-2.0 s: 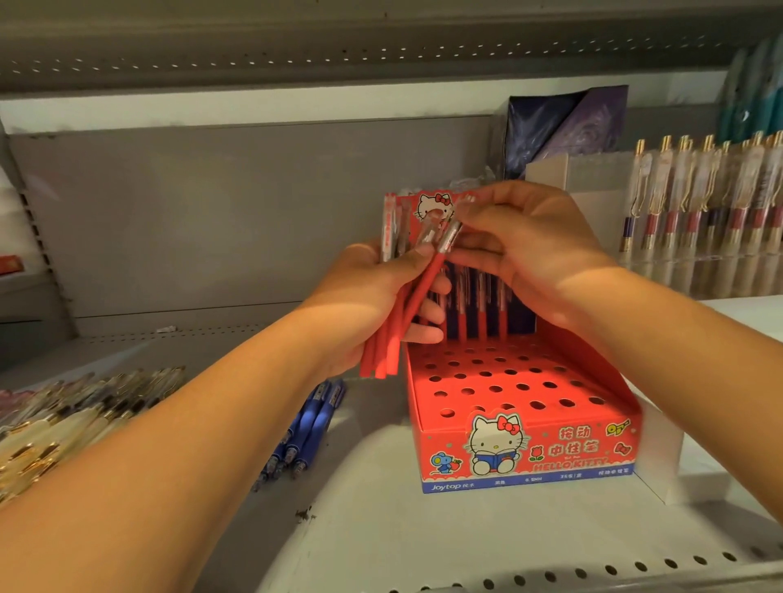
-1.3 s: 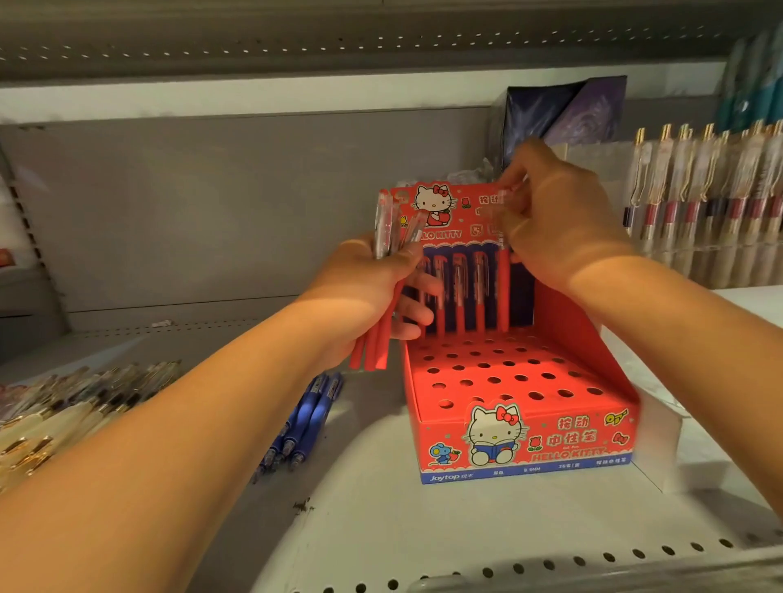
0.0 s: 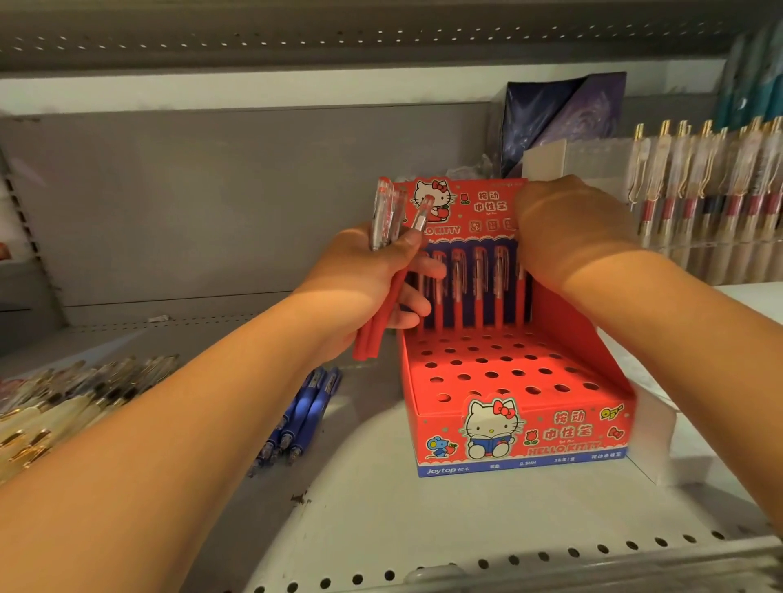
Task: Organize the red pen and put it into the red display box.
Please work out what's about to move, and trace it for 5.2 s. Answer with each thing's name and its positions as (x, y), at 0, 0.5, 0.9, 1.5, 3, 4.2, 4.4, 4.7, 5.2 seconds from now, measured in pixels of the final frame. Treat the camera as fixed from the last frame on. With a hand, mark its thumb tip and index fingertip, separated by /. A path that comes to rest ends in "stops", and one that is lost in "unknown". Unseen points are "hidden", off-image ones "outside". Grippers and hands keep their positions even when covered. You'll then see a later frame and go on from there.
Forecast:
small bunch of red pens: (380, 279) (385, 274) (390, 278) (360, 256) (381, 257) (364, 262) (365, 263) (377, 274) (377, 268)
red pen with clear cap: hidden (404, 267) (412, 277) (437, 256) (416, 301) stops
red pen with clear cap: hidden hidden hidden hidden (400, 252) (455, 265) (454, 269) (447, 282) (440, 302)
red pen with clear cap: hidden hidden hidden hidden hidden (378, 239) (379, 249) (395, 270) (398, 263)
left hand: (417, 229)/(425, 240) (425, 222)/(434, 233) (432, 232)/(444, 246) (387, 210)/(394, 230) (410, 217)/(417, 221) (395, 223)/(401, 238) (388, 242)/(411, 245) (410, 242)/(423, 240) (420, 236)/(422, 229)
right hand: (556, 233)/(545, 213) (475, 203)/(457, 197) (425, 218)/(435, 217) (452, 197)/(471, 183) (427, 275)/(413, 269) (457, 204)/(464, 185) (449, 217)/(456, 194) (440, 235)/(445, 214) (432, 273)/(433, 263)

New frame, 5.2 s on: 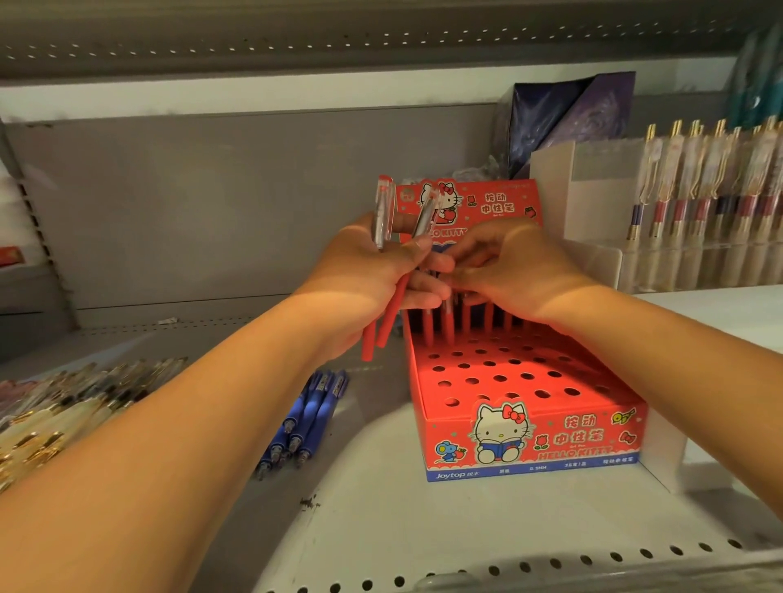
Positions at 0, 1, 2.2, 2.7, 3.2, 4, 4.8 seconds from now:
red pen with clear cap: (406, 267) (477, 261) (470, 299) stops
red pen with clear cap: hidden (372, 266) (430, 262) (465, 269) (495, 273) (492, 295) (466, 306)
left hand: (428, 239)/(430, 232) (412, 196)/(395, 240) (442, 233)/(433, 224) (431, 225)/(426, 235) (408, 315)/(427, 297) (408, 314)/(420, 287) (85, 388)/(103, 358)
right hand: (440, 276)/(440, 266) (484, 198)/(485, 178) (471, 188)/(465, 183) (463, 198)/(469, 182) (489, 211)/(494, 198) (489, 261)/(489, 257) (240, 394)/(224, 357)

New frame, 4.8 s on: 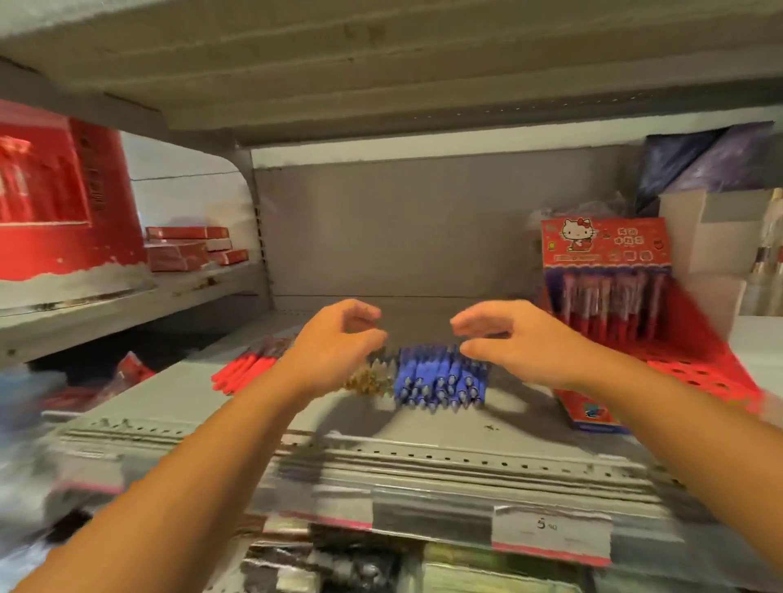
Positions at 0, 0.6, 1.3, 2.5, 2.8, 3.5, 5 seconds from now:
large bunch of red pens: (248, 366) (248, 366) (257, 372) (258, 368) (257, 366) (251, 362) (515, 308)
red pen with clear cap: hidden hidden hidden (287, 380) (283, 382) (291, 329) (634, 356)
left hand: (380, 335)/(382, 321) (235, 345)/(236, 338) (276, 363)/(258, 382) (262, 364)/(257, 367) (256, 361)/(255, 358) (257, 357)/(253, 370) (551, 319)/(539, 290)
right hand: (462, 351)/(448, 328) (284, 342)/(288, 333) (273, 364)/(280, 365) (270, 366)/(287, 366) (281, 363)/(287, 357) (295, 331)/(291, 336) (607, 360)/(674, 283)

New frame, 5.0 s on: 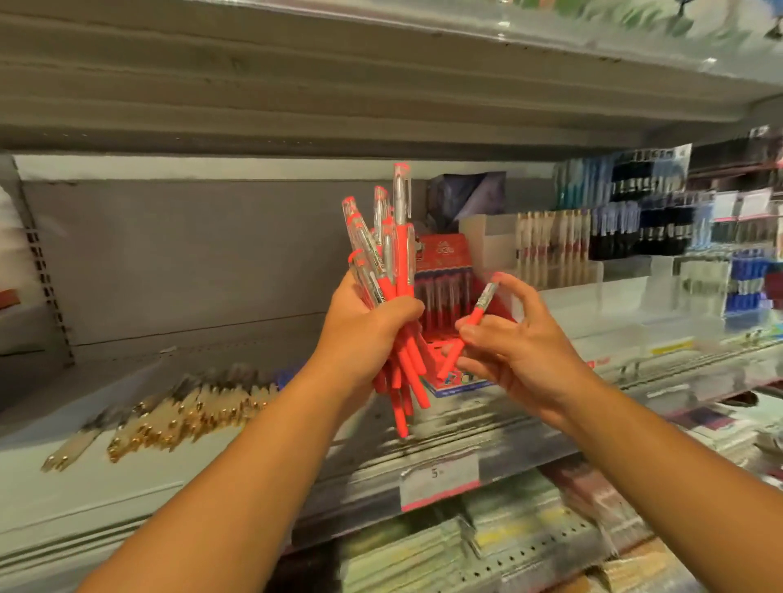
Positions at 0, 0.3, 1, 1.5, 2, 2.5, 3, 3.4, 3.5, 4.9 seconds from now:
large bunch of red pens: (389, 306) (428, 297) (418, 280) (413, 285) (429, 299) (433, 309) (439, 311) (423, 310) stops
red pen with clear cap: (469, 328) (499, 309) (471, 283) (467, 291) (458, 298) (466, 297) (476, 296) (485, 295) (485, 295) hidden
red pen with clear cap: hidden hidden hidden hidden hidden hidden (454, 300) (464, 284) (469, 283) (475, 293)
left hand: (418, 309)/(404, 289) (451, 293)/(438, 278) (431, 287)/(425, 280) (429, 289)/(418, 284) (453, 299)/(429, 293) (454, 304)/(435, 301) (456, 308)/(457, 310) (442, 307)/(437, 315) (442, 305)/(435, 313) (434, 311)/(438, 314)
right hand: (455, 333)/(482, 274) (486, 313)/(518, 257) (467, 275)/(469, 239) (473, 277)/(465, 257) (467, 299)/(459, 264) (462, 275)/(459, 268) (450, 286)/(453, 277) (475, 260)/(477, 236) (478, 262)/(480, 236) (498, 271)/(479, 258)

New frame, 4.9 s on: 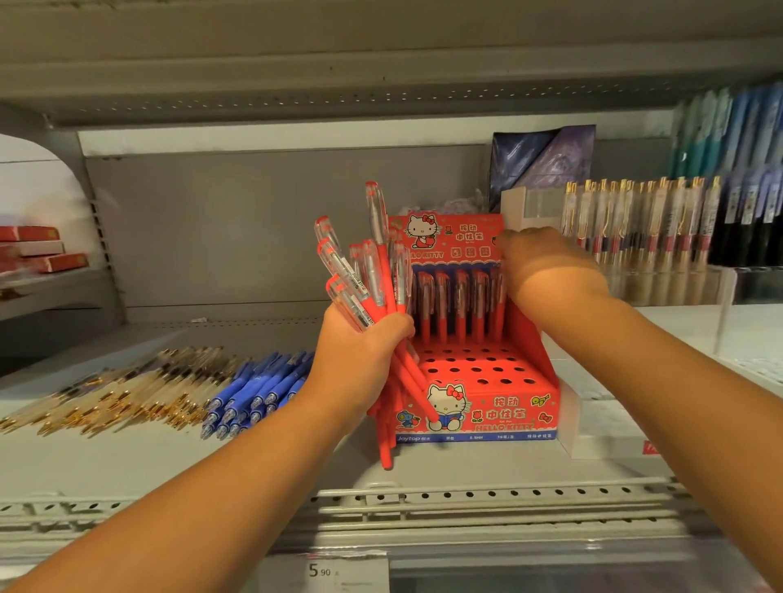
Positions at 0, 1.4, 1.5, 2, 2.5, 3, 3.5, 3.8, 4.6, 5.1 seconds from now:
large bunch of red pens: (380, 322) (352, 323) (352, 325) (360, 322) (366, 322) (367, 324) (355, 330) (354, 333) (362, 335) (370, 333)
red pen with clear cap: hidden (438, 293) (432, 297) (413, 309) (409, 315) stops
red pen with clear cap: hidden hidden hidden hidden hidden (394, 319) (418, 296) (443, 291) (436, 308) (426, 312)
left hand: (401, 322)/(405, 328) (370, 308)/(366, 310) (371, 308)/(367, 312) (385, 308)/(384, 304) (395, 308)/(389, 313) (395, 312)/(395, 309) (378, 317)/(374, 317) (376, 319)/(370, 318) (385, 313)/(380, 314) (400, 312)/(390, 319)
right hand: (536, 271)/(515, 250) (446, 249)/(464, 225) (440, 257)/(457, 234) (424, 291)/(413, 265) (410, 271)/(404, 256) (397, 288)/(401, 271) (443, 249)/(451, 231) (462, 259)/(472, 234) (453, 276)/(447, 264) (433, 284)/(418, 276)

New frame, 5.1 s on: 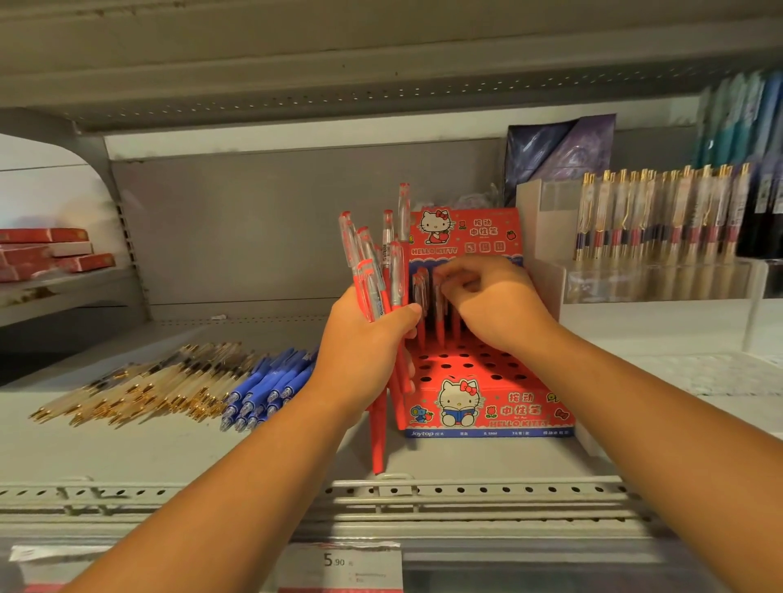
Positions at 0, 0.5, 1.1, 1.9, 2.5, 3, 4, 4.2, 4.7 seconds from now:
red pen with clear cap: (403, 251) (429, 255) (467, 278) (460, 307) (457, 309) (455, 312) (455, 312) (455, 312) hidden
red pen with clear cap: hidden hidden hidden hidden (415, 305) (464, 273) (485, 297) (479, 307) hidden
left hand: (412, 307)/(403, 314) (428, 313)/(422, 310) (421, 310)/(416, 306) (422, 300)/(415, 315) (427, 304)/(424, 309) (419, 309)/(415, 314) (416, 308)/(413, 308) (417, 308)/(414, 304) (422, 307)/(421, 302)
right hand: (446, 280)/(431, 272) (427, 246)/(431, 236) (461, 260)/(476, 207) (475, 290)/(451, 277) (425, 273)/(422, 252) (489, 242)/(487, 207) (501, 257)/(478, 250) (499, 291)/(472, 275) (421, 276)/(421, 263)

